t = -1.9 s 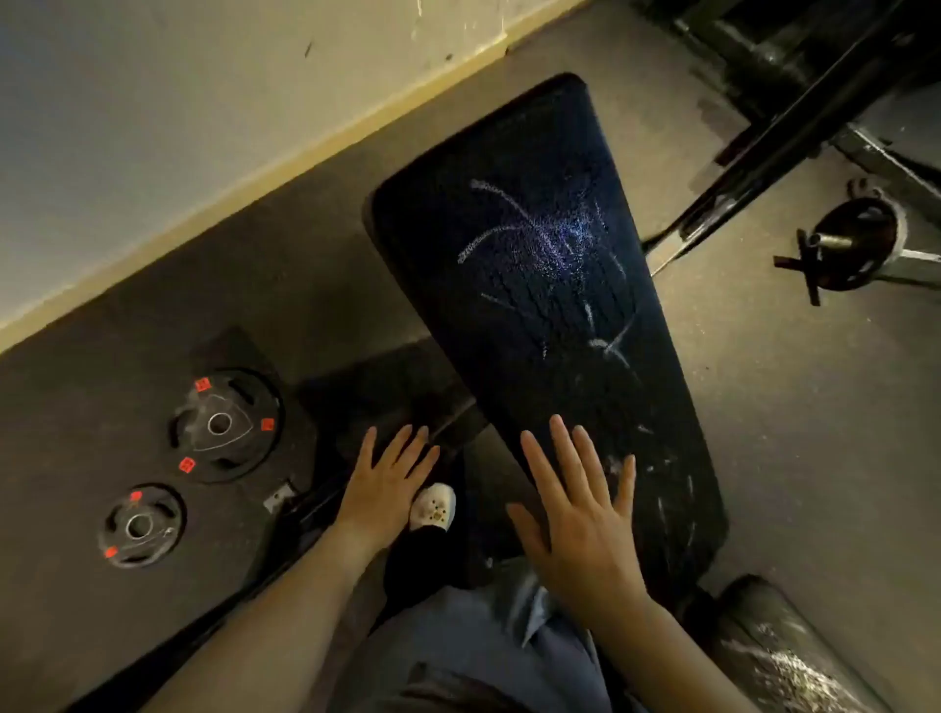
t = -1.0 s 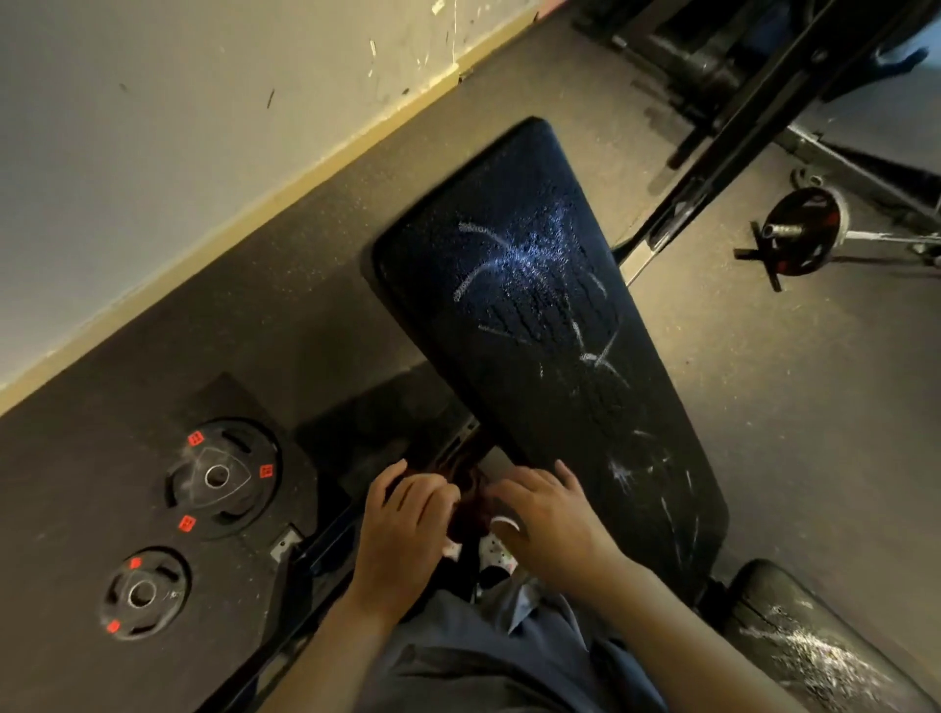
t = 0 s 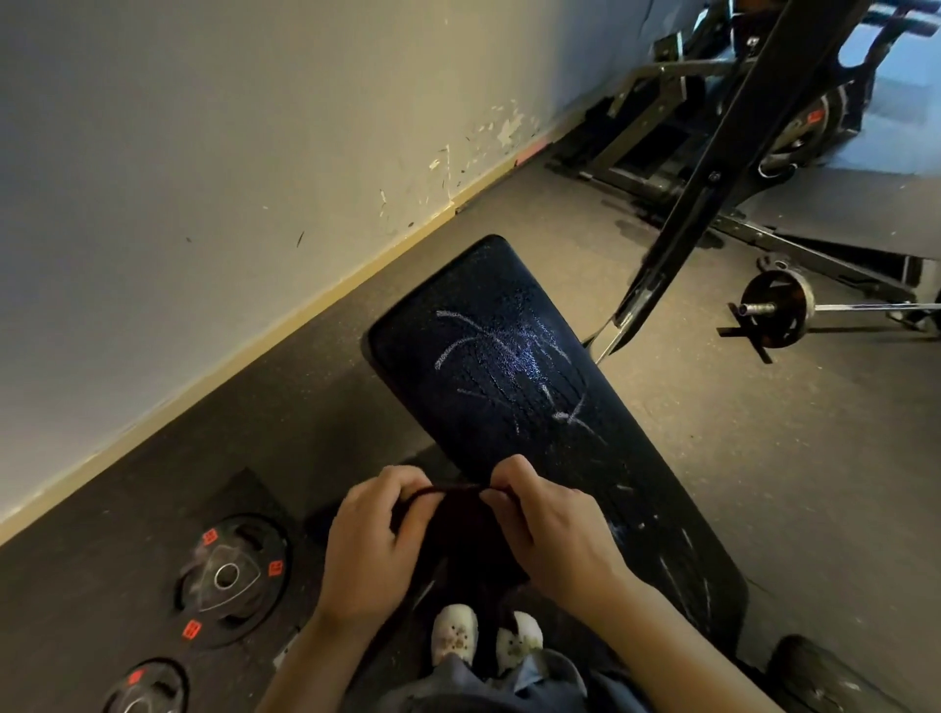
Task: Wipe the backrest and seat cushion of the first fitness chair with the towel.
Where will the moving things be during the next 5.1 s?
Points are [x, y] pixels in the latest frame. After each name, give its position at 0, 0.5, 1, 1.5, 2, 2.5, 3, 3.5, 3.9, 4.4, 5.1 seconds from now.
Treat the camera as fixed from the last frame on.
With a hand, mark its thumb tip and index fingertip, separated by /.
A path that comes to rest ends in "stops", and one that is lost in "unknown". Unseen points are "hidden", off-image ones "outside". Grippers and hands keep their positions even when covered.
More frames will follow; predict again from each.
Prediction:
dark red towel: [460, 529] [437, 496] [423, 386] [424, 395] [417, 369] [417, 356] [413, 340] [431, 338] [444, 325] [459, 313] [457, 299]
left hand: [435, 490]/[435, 490] [379, 478]/[393, 469] [394, 317]/[374, 310] [417, 343]/[400, 317] [434, 340]/[429, 300] [441, 334]/[451, 296] [456, 303]/[477, 275] [503, 280]/[524, 254] [474, 298]/[468, 268] [499, 279]/[510, 247] [480, 285]/[493, 255]
right hand: [490, 489]/[498, 489] [479, 463]/[490, 454] [460, 389]/[457, 362] [485, 435]/[480, 384] [492, 401]/[492, 357] [502, 324]/[510, 289] [515, 313]/[519, 285] [516, 317]/[520, 286] stops

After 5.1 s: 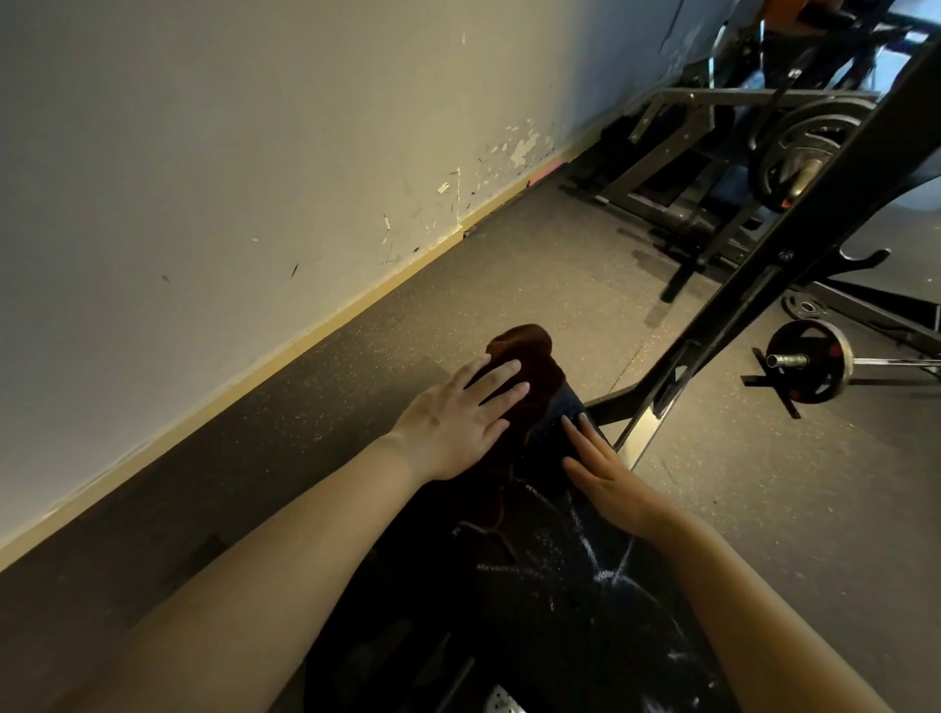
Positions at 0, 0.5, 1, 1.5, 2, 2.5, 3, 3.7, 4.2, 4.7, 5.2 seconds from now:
dark red towel: [478, 434] [450, 463] [485, 435] [439, 479] [419, 512] [409, 521] [409, 555] [438, 563] [434, 564] [461, 612] [425, 572]
left hand: [509, 419]/[526, 373] [488, 459]/[504, 408] [554, 397]/[564, 350] [472, 495]/[473, 436] [409, 568]/[411, 525] [303, 653]/[309, 631] [323, 679]/[333, 633] outside/[406, 664] outside outside outside/[460, 710]
right hand: [558, 457]/[557, 412] [559, 466]/[557, 419] [558, 464]/[559, 417] [559, 466]/[557, 420] [456, 493]/[463, 433] [376, 547]/[356, 494] [366, 559]/[350, 503] [421, 592]/[393, 554] [415, 596]/[388, 558] [449, 633]/[425, 603] [389, 558]/[354, 517]

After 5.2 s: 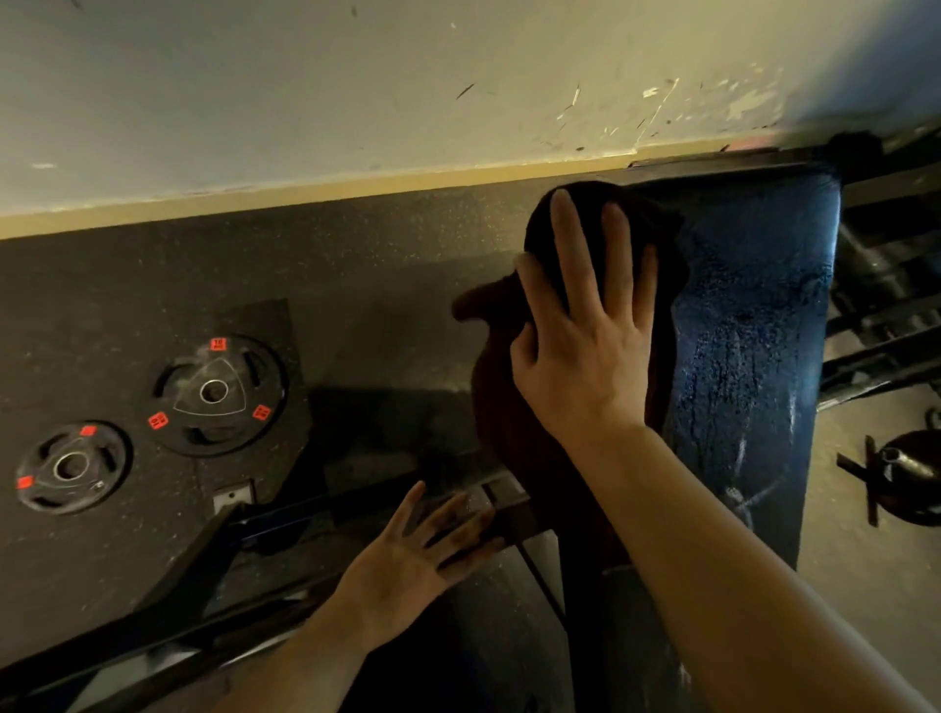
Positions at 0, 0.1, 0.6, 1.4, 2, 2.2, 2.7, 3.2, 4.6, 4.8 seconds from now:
dark red towel: [573, 353] [572, 350] [582, 444] [583, 482] [565, 525] [555, 472] [554, 373] [569, 460] [565, 542] [562, 503]
left hand: [440, 574]/[496, 530] [434, 573]/[498, 530] [474, 586]/[507, 532] [463, 571]/[479, 541] [415, 609]/[409, 549] [397, 610]/[394, 549] [408, 587]/[403, 550] [402, 626]/[401, 571] [405, 603]/[403, 563] [402, 596]/[400, 561]
right hand: [537, 318]/[532, 242] [539, 315]/[536, 245] [551, 451]/[549, 395] [553, 466]/[558, 421] [560, 510]/[569, 475] [544, 442]/[543, 395] [527, 326]/[535, 273] [532, 422]/[540, 367] [541, 501]/[567, 454] [548, 467]/[557, 421]

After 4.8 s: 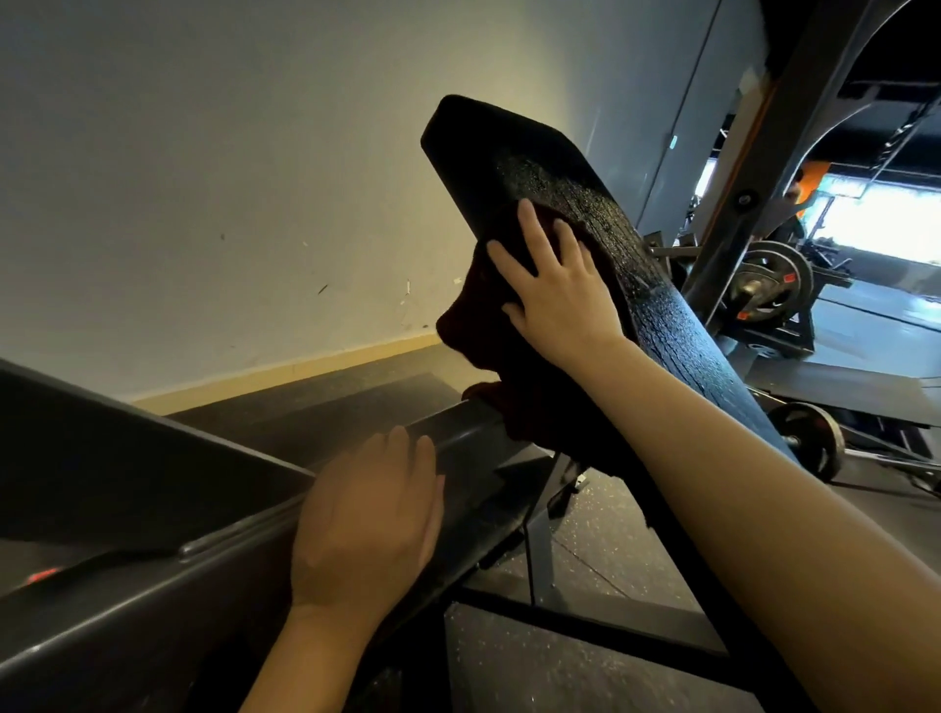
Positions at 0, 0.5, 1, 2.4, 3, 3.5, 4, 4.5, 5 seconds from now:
dark red towel: [537, 338] [663, 551] [580, 421] [727, 645] [628, 505] outside outside outside outside
left hand: [428, 476]/[411, 437] [423, 474]/[410, 437] [418, 479]/[415, 441] [424, 481]/[418, 438] [490, 493]/[472, 452] [806, 667]/[829, 630] [863, 669]/[870, 633] [911, 703]/[903, 643] [909, 704]/[899, 639]
right hand: [508, 301]/[495, 243] [654, 521]/[626, 441] [548, 371]/[538, 315] [704, 614]/[682, 541] [615, 485]/[610, 409] outside/[825, 686] outside outside outside/[939, 686]

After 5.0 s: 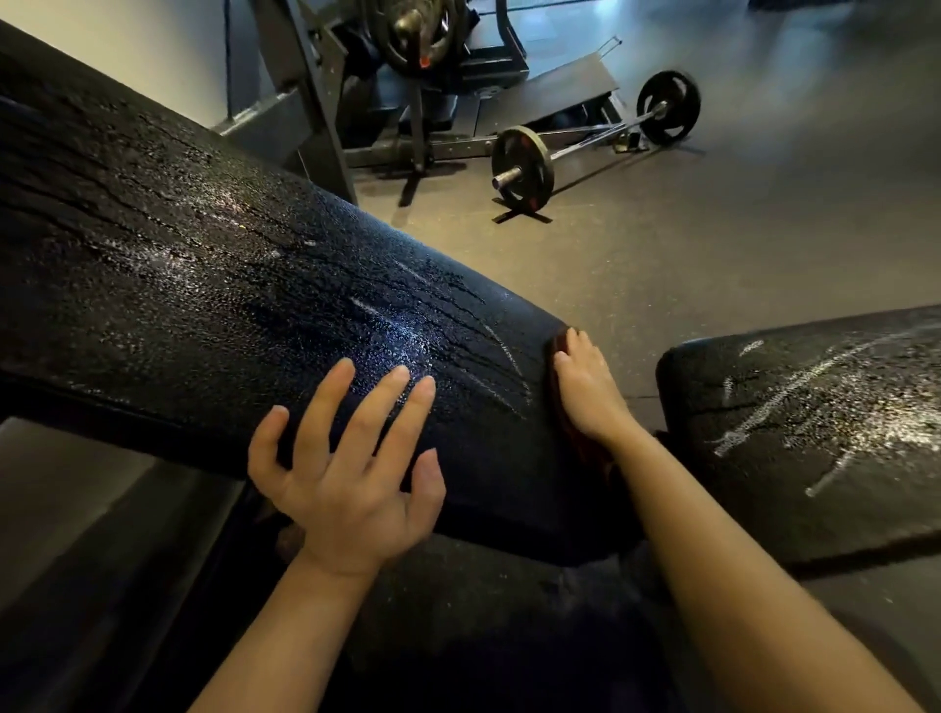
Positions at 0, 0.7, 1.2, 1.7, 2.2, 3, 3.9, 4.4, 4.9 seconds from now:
dark red towel: [585, 426] [522, 517] [534, 551] [260, 510] [202, 489] outside outside outside [230, 482]
left hand: [423, 431]/[419, 366] [425, 440]/[424, 374] [331, 526]/[323, 454] outside outside outside outside outside outside
right hand: [559, 352]/[565, 336] [502, 555]/[499, 479] [490, 540]/[466, 479] [152, 461]/[36, 374] [155, 470]/outside outside outside outside [137, 455]/[37, 398]

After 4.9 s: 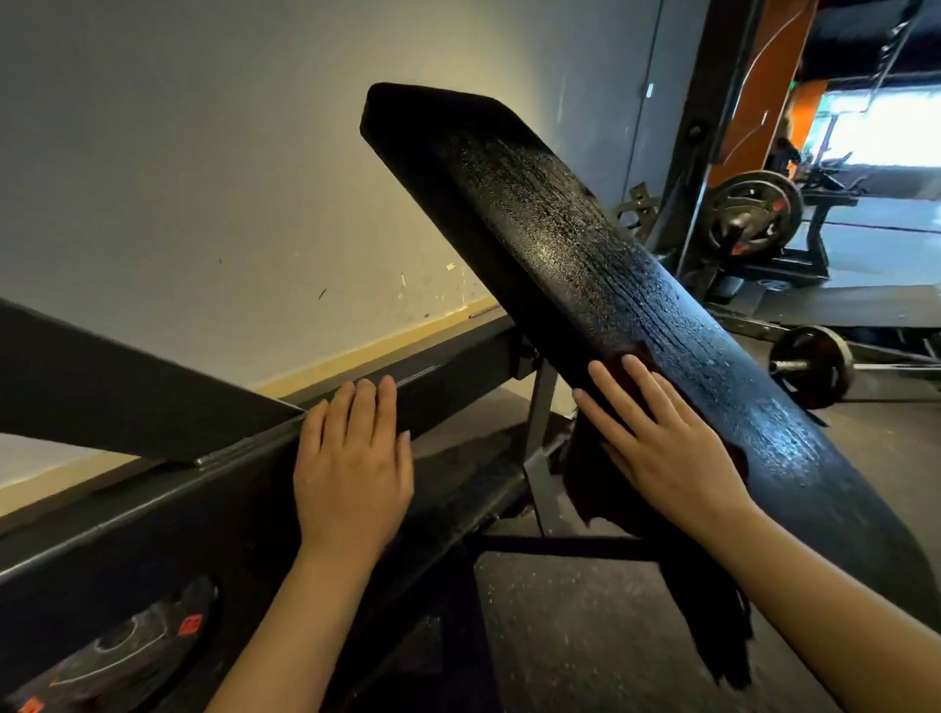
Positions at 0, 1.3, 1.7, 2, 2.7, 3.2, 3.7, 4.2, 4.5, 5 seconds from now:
dark red towel: [662, 485] [907, 674] [916, 644] [885, 655] [896, 630] [897, 675] [886, 576] [912, 558] [885, 495] [838, 467]
left hand: [398, 432]/[373, 380] [826, 497]/[807, 462] [822, 504]/[819, 458] [816, 511]/[814, 462] [825, 589]/[848, 531] [812, 605]/[832, 548] [840, 574]/[823, 519] [804, 513]/[809, 463] [802, 554]/[817, 515] [816, 550]/[819, 510]
right hand: [610, 440]/[587, 387] [883, 518]/[902, 514] [893, 511]/[904, 508] [878, 555]/[897, 539] [894, 562]/[920, 574] [935, 617]/outside [874, 497]/[880, 501] [867, 532]/[902, 542] [836, 427]/[807, 469] [810, 435]/[785, 437]

